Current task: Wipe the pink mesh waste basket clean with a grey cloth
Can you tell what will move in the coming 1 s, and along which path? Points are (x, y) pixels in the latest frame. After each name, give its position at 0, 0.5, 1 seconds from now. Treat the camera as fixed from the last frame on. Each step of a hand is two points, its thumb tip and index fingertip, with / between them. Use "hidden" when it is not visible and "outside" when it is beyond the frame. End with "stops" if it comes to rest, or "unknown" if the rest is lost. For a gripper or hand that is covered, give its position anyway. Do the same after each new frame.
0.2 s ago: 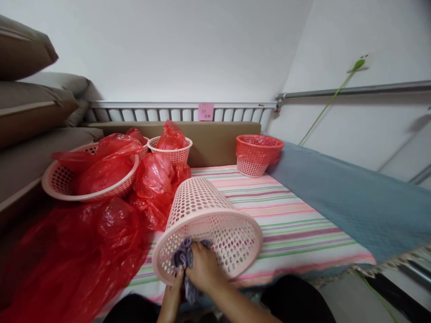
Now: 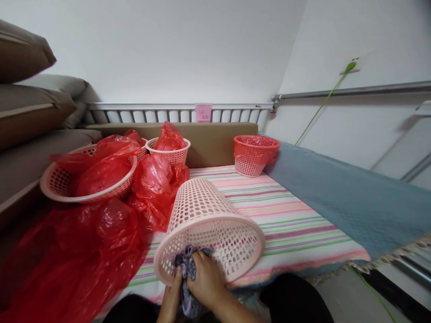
grey-purple cloth: (189, 275) (188, 238) (189, 230)
left hand: (180, 260)/(175, 257) (181, 261)/(184, 259) (175, 262)/(172, 261)
right hand: (193, 278)/(191, 265) (187, 222)/(186, 210) (187, 206)/(189, 194)

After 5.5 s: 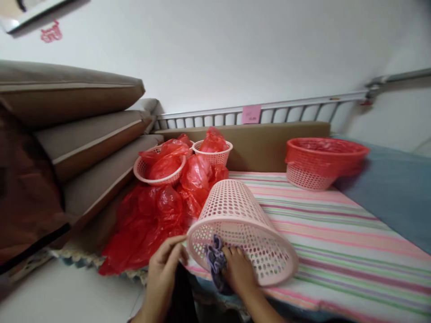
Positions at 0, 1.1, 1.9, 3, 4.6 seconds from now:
pink mesh waste basket: (237, 231) (244, 228) (241, 225) (245, 225) (242, 228)
grey-purple cloth: (216, 260) (226, 230) (219, 256) (223, 226) (224, 224)
left hand: (186, 252)/(190, 246) (217, 244)/(221, 251) (218, 245)/(218, 240) (220, 245)/(217, 240) (210, 239)/(212, 240)
right hand: (228, 268)/(223, 252) (230, 215)/(230, 206) (227, 267)/(224, 253) (226, 222)/(226, 212) (227, 212)/(226, 204)

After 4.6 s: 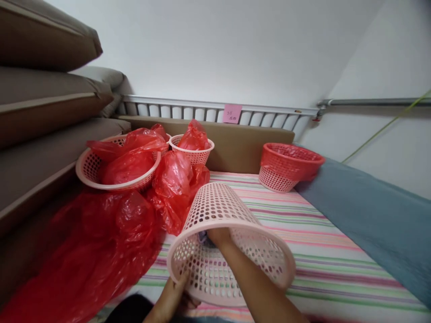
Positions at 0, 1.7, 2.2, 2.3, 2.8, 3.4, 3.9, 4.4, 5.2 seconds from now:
pink mesh waste basket: (226, 242) (225, 239) (227, 241) (228, 243) (225, 239) (217, 240) (223, 241) stops
grey-purple cloth: (204, 237) (203, 291) (202, 262) (204, 249) (201, 244) (198, 290) (202, 238) (198, 243) (199, 241)
left hand: (190, 265)/(190, 260) (198, 277)/(197, 261) (198, 271)/(196, 269) (198, 272)/(195, 271) (198, 272)/(203, 278) (188, 267)/(186, 254) (189, 265)/(184, 259) (191, 263)/(188, 256) (192, 265)/(187, 256)
right hand: (208, 222)/(206, 211) (214, 309)/(206, 282) (214, 260)/(208, 246) (210, 236)/(206, 224) (207, 238)/(205, 225) (213, 308)/(207, 284) (207, 220)/(204, 211) (204, 244)/(203, 232) (207, 237)/(206, 225)

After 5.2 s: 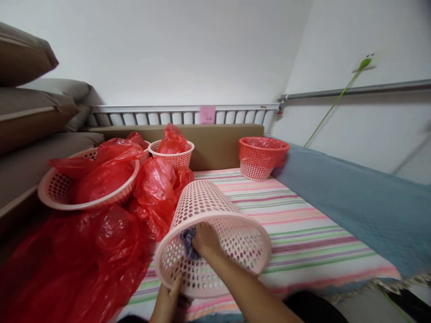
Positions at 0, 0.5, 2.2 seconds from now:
grey-purple cloth: (189, 242) (194, 235) (194, 233)
right hand: (197, 236)/(194, 225) (190, 218)/(189, 212) (196, 229)/(195, 219)

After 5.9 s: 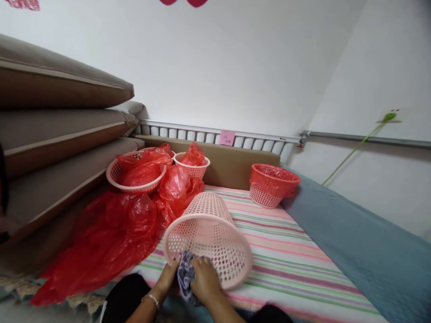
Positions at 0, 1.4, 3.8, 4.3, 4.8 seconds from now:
grey-purple cloth: (187, 274) (187, 247) (192, 266) (191, 264) (190, 263)
left hand: (182, 251)/(187, 250) (177, 259)/(179, 254) (191, 264)/(188, 262) unknown
right hand: (197, 280)/(191, 265) (195, 244)/(191, 234) (201, 259)/(197, 252) (201, 216)/(200, 213) (198, 266)/(193, 257)

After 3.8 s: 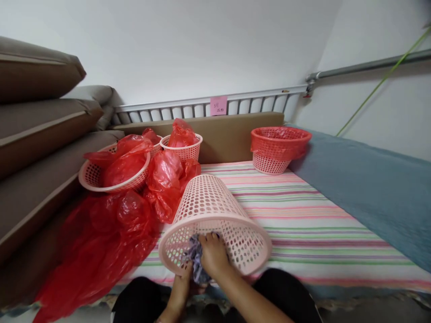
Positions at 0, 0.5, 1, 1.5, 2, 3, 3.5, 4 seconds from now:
grey-purple cloth: (197, 257) (195, 257) (193, 256) (192, 259) (190, 257) (184, 254) (184, 260) (184, 267)
right hand: (206, 249)/(200, 241) (199, 202)/(199, 199) (203, 257)/(197, 247) (205, 255)/(198, 245) (196, 204)/(194, 202) (195, 248)/(190, 238) unknown

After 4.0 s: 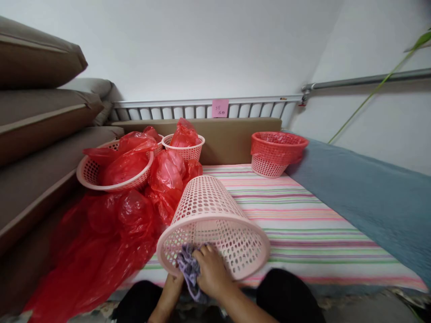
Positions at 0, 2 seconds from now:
grey-purple cloth: (189, 269) (186, 257)
left hand: (189, 264)/(189, 255) (180, 253)/(180, 248)
right hand: (201, 271)/(193, 258) (197, 250)/(190, 239)

